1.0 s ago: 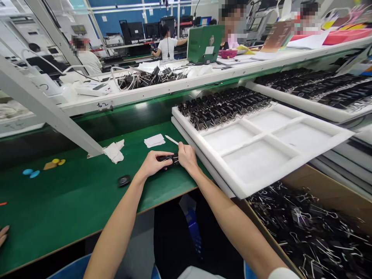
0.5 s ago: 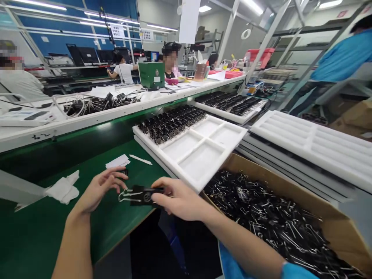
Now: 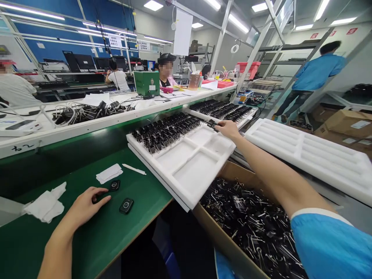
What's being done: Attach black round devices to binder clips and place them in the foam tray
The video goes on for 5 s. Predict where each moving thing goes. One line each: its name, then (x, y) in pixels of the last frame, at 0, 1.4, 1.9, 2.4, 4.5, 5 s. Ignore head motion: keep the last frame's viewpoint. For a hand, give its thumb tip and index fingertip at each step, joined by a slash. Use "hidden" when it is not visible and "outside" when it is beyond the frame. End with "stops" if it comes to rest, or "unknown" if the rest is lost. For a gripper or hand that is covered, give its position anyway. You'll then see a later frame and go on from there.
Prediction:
black round device: (126, 205) hidden hidden (123, 188) hidden hidden
black binder clip: hidden hidden (301, 228) outside hidden hidden
right hand: (216, 126)/(217, 124) (301, 248)/(301, 245) (287, 221)/(306, 235) outside/(160, 278) (246, 221)/(250, 231) (281, 226)/(277, 226)

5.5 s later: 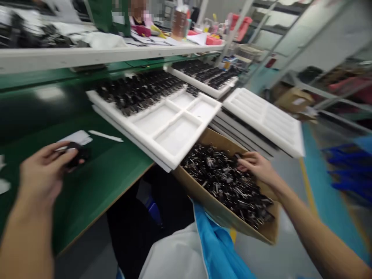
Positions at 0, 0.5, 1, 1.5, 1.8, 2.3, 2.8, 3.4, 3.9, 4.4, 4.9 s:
black round device: (74, 155) (87, 168) (88, 170) (94, 172) (94, 172) (157, 170) (192, 90) (190, 90) (190, 94) stops
black binder clip: hidden (75, 170) (72, 174) (79, 175) (79, 174) (140, 166) (188, 87) (186, 88) (185, 92) stops
black binder clip: (239, 162) (136, 213) (108, 165) (107, 168) (106, 168) (169, 176) (196, 93) (194, 94) (193, 97) stops
black round device: (83, 155) (83, 155) (83, 155) (83, 155) (83, 155) (80, 156) (77, 158) (74, 154) (85, 150) (97, 156) (92, 157)
black binder clip: hidden hidden hidden hidden hidden hidden hidden hidden (225, 150) (218, 151) (107, 176)
left hand: (84, 147)/(78, 141) (94, 167)/(97, 160) (87, 170)/(91, 162) (96, 172)/(101, 163) (95, 174)/(101, 165) (72, 152)/(64, 154) (86, 155)/(80, 151) (81, 153)/(73, 148) (93, 150)/(85, 140) (101, 156)/(97, 149) (91, 156)/(92, 150)
right hand: (239, 160)/(241, 158) (136, 202)/(141, 209) (110, 160)/(109, 164) (109, 163)/(108, 167) (108, 163)/(108, 164) (158, 179)/(156, 166) (193, 90)/(195, 88) (195, 89)/(196, 87) (222, 151)/(224, 150) (217, 148)/(224, 157) (110, 178)/(117, 176)

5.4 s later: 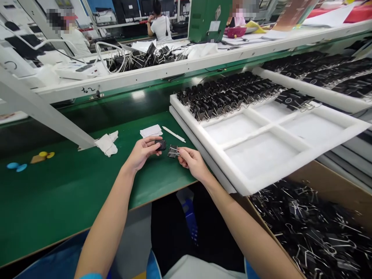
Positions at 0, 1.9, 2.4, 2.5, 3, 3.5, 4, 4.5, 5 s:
black round device: (161, 145) (164, 145) (164, 150) (165, 153) (164, 154) (169, 159) (165, 150) (161, 141) (162, 142)
black binder clip: (173, 152) (155, 152) (157, 150) (158, 152) (156, 153) (159, 157) (165, 158) (157, 137) (157, 136)
black binder clip: hidden hidden (237, 237) (205, 225) (179, 158) (177, 159) (165, 143) (166, 146) (166, 146)
left hand: (162, 145)/(162, 139) (169, 146)/(166, 137) (170, 151)/(167, 145) (170, 154)/(168, 147) (168, 157)/(169, 151) (172, 162)/(175, 155) (169, 151)/(166, 143) (164, 141)/(157, 138) (163, 141)/(157, 136)

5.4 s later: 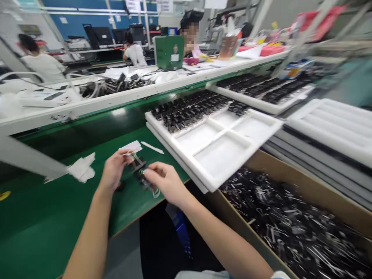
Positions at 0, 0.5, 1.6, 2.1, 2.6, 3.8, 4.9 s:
black round device: (144, 174) (241, 109) (232, 112) stops
black binder clip: (138, 164) (239, 104) hidden hidden (217, 115) stops
black binder clip: (150, 183) (250, 111) hidden hidden (225, 120) stops
black round device: (120, 187) hidden hidden (141, 161) (139, 164) (136, 165) hidden
black binder clip: hidden hidden hidden hidden (213, 252) (149, 164) hidden
left hand: (125, 153)/(131, 152) (130, 176)/(120, 176) unknown
right hand: (146, 171)/(147, 174) (242, 108)/(241, 109) (289, 173)/(290, 174) (260, 170)/(270, 176) (223, 255)/(224, 257) (153, 164)/(151, 165) (286, 191)/(295, 187)

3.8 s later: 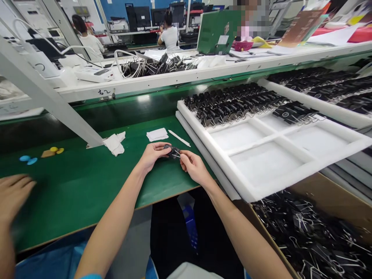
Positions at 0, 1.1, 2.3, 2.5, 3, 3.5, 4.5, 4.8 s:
black round device: (168, 150) hidden (161, 146) (157, 147) (160, 151) (160, 154) (182, 169) (289, 148)
black binder clip: (176, 153) hidden (154, 146) (150, 146) (152, 150) (152, 153) (174, 158) (276, 135)
black binder clip: hidden (348, 225) (207, 173) (177, 161) (172, 155) (168, 154) (189, 180) (296, 162)
right hand: (181, 154)/(176, 154) (338, 226)/(355, 226) unknown

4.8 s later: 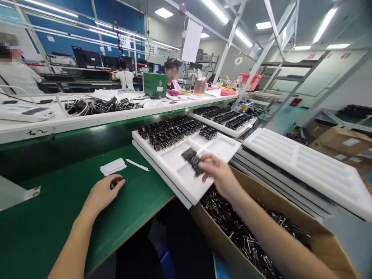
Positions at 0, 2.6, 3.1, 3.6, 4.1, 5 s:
black round device: (195, 160) (203, 137) stops
black binder clip: (188, 154) (198, 138) stops
black binder clip: (200, 168) (205, 142) stops
black round device: (115, 184) (65, 234) (55, 229) (103, 185) (106, 183) (109, 186)
left hand: (124, 181)/(121, 180) (90, 198)/(84, 198) (73, 223)/(64, 221) (118, 185)/(113, 178) (112, 180)/(111, 176) (116, 185)/(114, 180)

